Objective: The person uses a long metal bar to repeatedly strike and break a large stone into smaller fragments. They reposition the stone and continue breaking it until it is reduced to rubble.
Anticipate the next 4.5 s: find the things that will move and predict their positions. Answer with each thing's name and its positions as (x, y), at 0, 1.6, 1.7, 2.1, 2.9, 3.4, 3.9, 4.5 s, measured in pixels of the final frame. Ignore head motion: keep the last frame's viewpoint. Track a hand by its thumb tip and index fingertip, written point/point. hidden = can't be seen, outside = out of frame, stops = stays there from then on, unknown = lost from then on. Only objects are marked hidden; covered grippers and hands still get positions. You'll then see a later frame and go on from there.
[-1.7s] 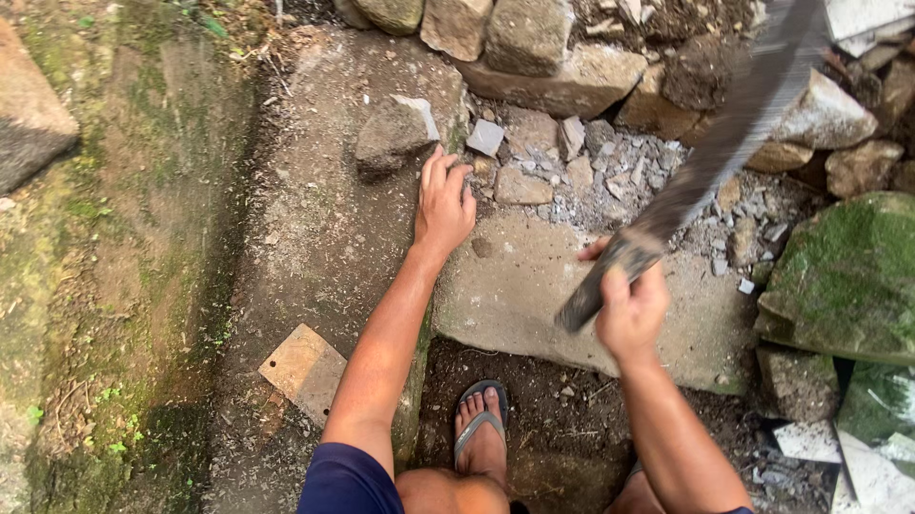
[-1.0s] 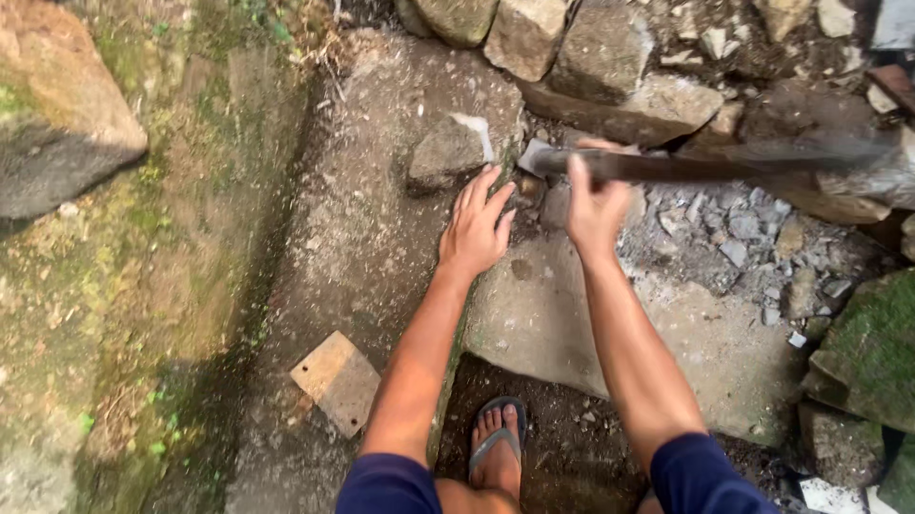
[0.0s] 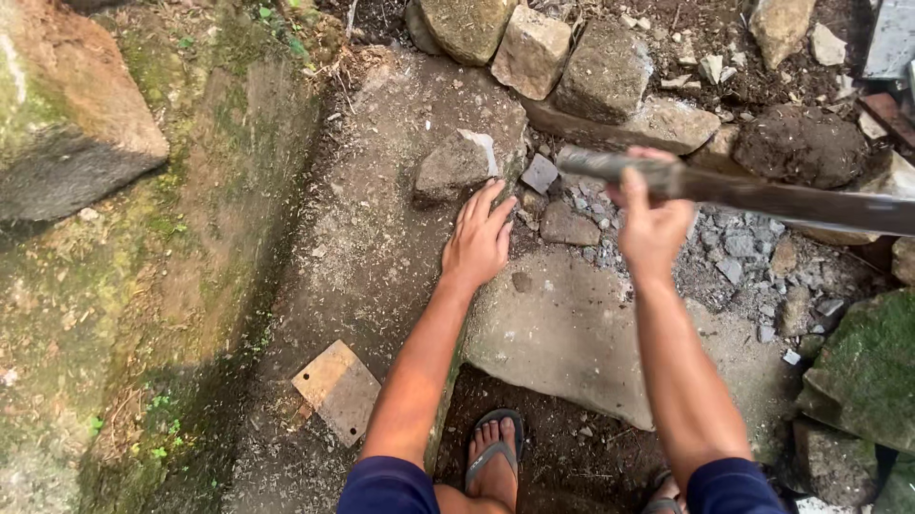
machete with a gray handle: (743, 194) hidden (884, 87) (730, 169) (760, 185) (689, 182) (832, 45) (811, 106)

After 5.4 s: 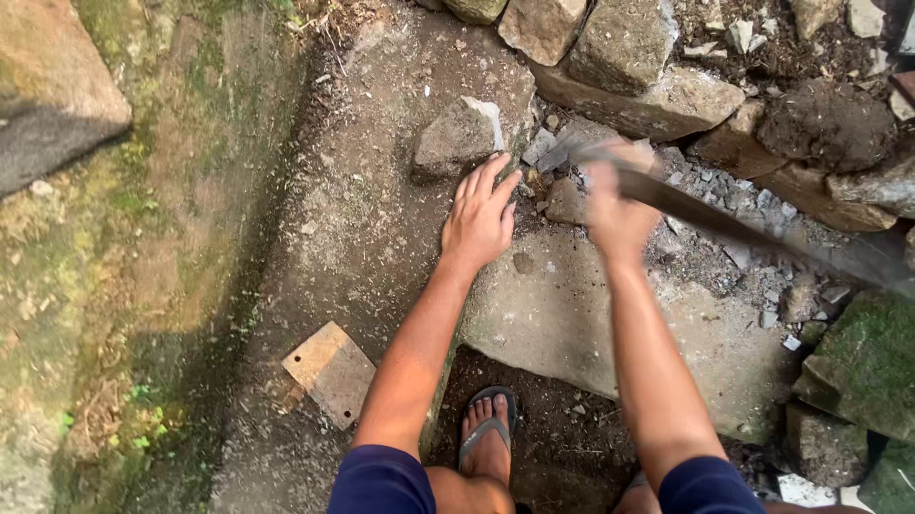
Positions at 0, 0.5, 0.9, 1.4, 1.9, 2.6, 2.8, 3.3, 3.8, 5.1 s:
machete with a gray handle: (715, 220) (881, 186) (716, 178) (742, 183) (837, 319) (891, 373) (897, 322) outside outside outside
left hand: (504, 203)/(515, 169) (501, 199)/(514, 168) (496, 204)/(514, 170) (505, 207)/(517, 175) (543, 241)/(567, 214) (612, 253)/(615, 224) (617, 220)/(610, 173) (617, 212)/(596, 166) stops
right hand: (613, 158)/(628, 148) (733, 134)/(756, 125) (571, 181)/(579, 170) (592, 200)/(603, 192) (671, 247)/(694, 235) (746, 278)/(774, 271) (722, 266)/(744, 253) (798, 195)/(821, 186) (841, 183)/(871, 169) (912, 207)/outside

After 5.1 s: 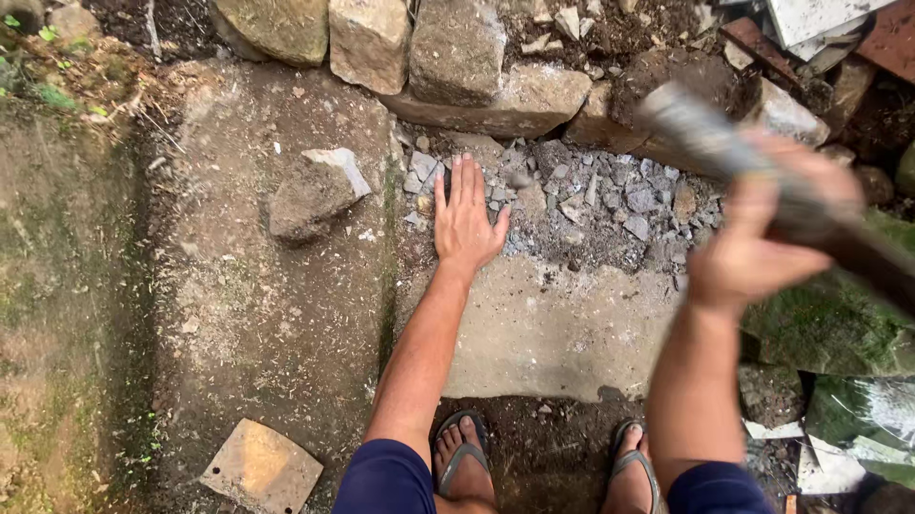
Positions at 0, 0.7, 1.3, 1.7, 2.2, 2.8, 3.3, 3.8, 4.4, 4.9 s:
machete with a gray handle: (858, 246) (687, 224) (752, 260) (832, 205) (714, 207) (720, 191) (752, 224) (881, 319) (797, 263) (833, 234)
left hand: (507, 209)/(473, 166) (508, 206)/(474, 164) (510, 207)/(476, 167) (511, 204)/(477, 163) (511, 204)/(477, 163) (510, 202)/(474, 160) (536, 229)/(535, 193) (576, 249)/(586, 210) (540, 221)/(530, 177) (539, 217)/(515, 169)
right hand: (729, 168)/(744, 171) (609, 167)/(631, 151) (632, 173)/(646, 161) (721, 156)/(736, 148) (601, 170)/(617, 150) (592, 168)/(610, 146) (607, 182)/(624, 167) (741, 274)/(740, 271) (671, 197)/(675, 213) (723, 167)/(721, 181)

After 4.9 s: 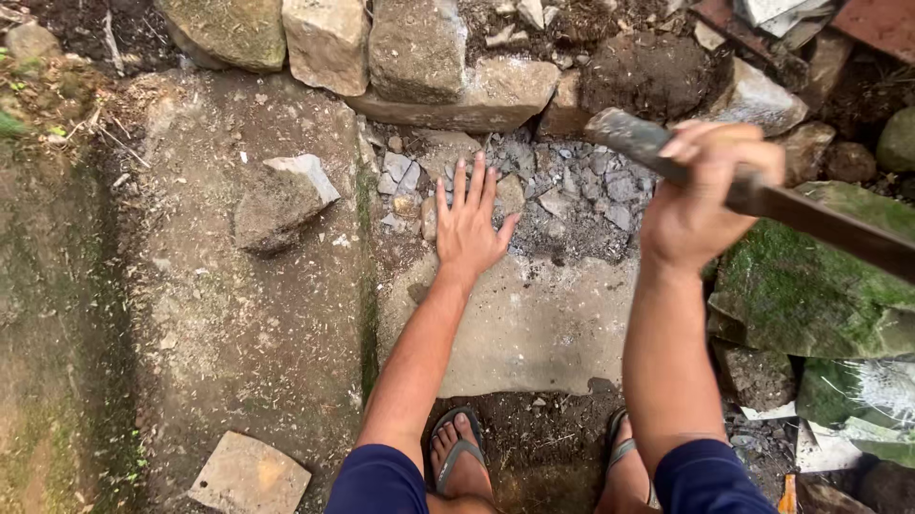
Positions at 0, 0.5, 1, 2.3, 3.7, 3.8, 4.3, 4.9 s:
machete with a gray handle: (801, 214) (812, 199) (813, 304) (827, 246) (760, 212) (780, 187) (774, 181) (859, 230)
left hand: (518, 211)/(490, 164) (504, 201)/(484, 154) (551, 263)/(538, 211) (597, 220)/(557, 167) stops
right hand: (689, 153)/(687, 167) (690, 181)/(691, 183) (665, 273)/(669, 287) (738, 194)/(729, 208) (674, 147)/(672, 161) (675, 146)/(673, 160) (672, 144)/(669, 157) (757, 170)/(752, 182)

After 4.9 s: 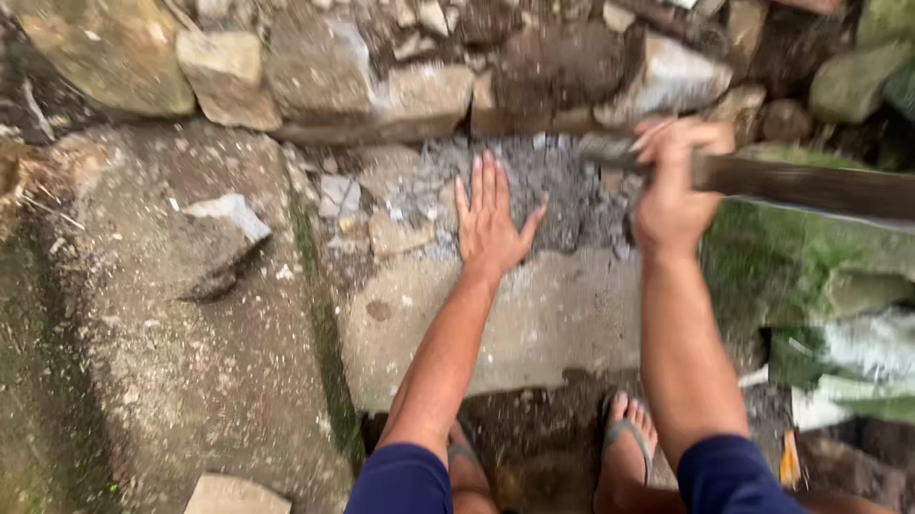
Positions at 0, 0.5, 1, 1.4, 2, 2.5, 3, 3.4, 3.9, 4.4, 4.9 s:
machete with a gray handle: (779, 181) (767, 165) (861, 316) (883, 345) (869, 325) (819, 241) (814, 192) (835, 160) outside (834, 197) (807, 202)
left hand: (542, 201)/(494, 154) (540, 199)/(492, 151) (619, 312)/(648, 279) (605, 326)/(634, 305) (594, 225)/(591, 175) (594, 220)/(586, 175) (582, 215)/(581, 206) (611, 275)/(625, 265) (580, 196)/(560, 147) (571, 200)/(546, 150) (526, 211)/(475, 163)
right hand: (672, 133)/(671, 146) (654, 128)/(651, 142) (738, 256)/(732, 269) (762, 274)/(753, 286) (767, 234)/(747, 249) (699, 165)/(686, 181) (692, 147)/(681, 168) (720, 133)/(707, 154) (825, 148)/(792, 174) (736, 134)/(719, 153) (699, 146)/(686, 163)

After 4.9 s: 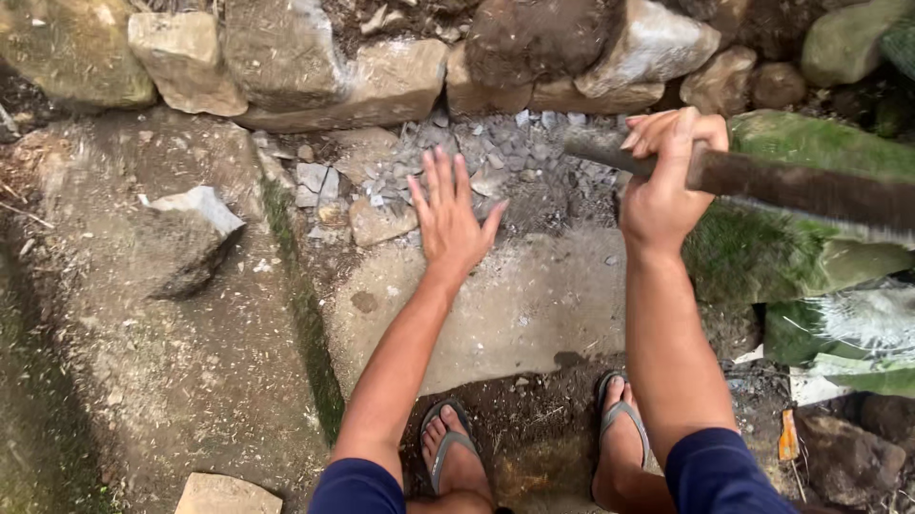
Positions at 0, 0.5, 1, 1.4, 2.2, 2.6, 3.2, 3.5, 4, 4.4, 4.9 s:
machete with a gray handle: (772, 183) (710, 185) (697, 187) (735, 173) (736, 250) (779, 307) (827, 415) (760, 310) (736, 372) (808, 369) (661, 392)
left hand: (504, 204)/(452, 157) (503, 202)/(452, 159) (501, 203)/(453, 157) (502, 204)/(453, 159) (500, 204)/(462, 161) (544, 272)/(550, 265) (487, 221)/(497, 206) (453, 193)/(489, 166) (433, 195)/(466, 172) (484, 257)/(506, 236) (492, 496)/(491, 485)
right hand: (665, 130)/(654, 148) (576, 137)/(572, 151) (584, 126)/(578, 144) (635, 125)/(628, 139) (612, 213)/(613, 224) (642, 264)/(648, 265) (670, 294)/(703, 303) (573, 272)/(589, 270) (577, 283)/(593, 282) (670, 312)/(690, 301) (667, 334)/(671, 330)

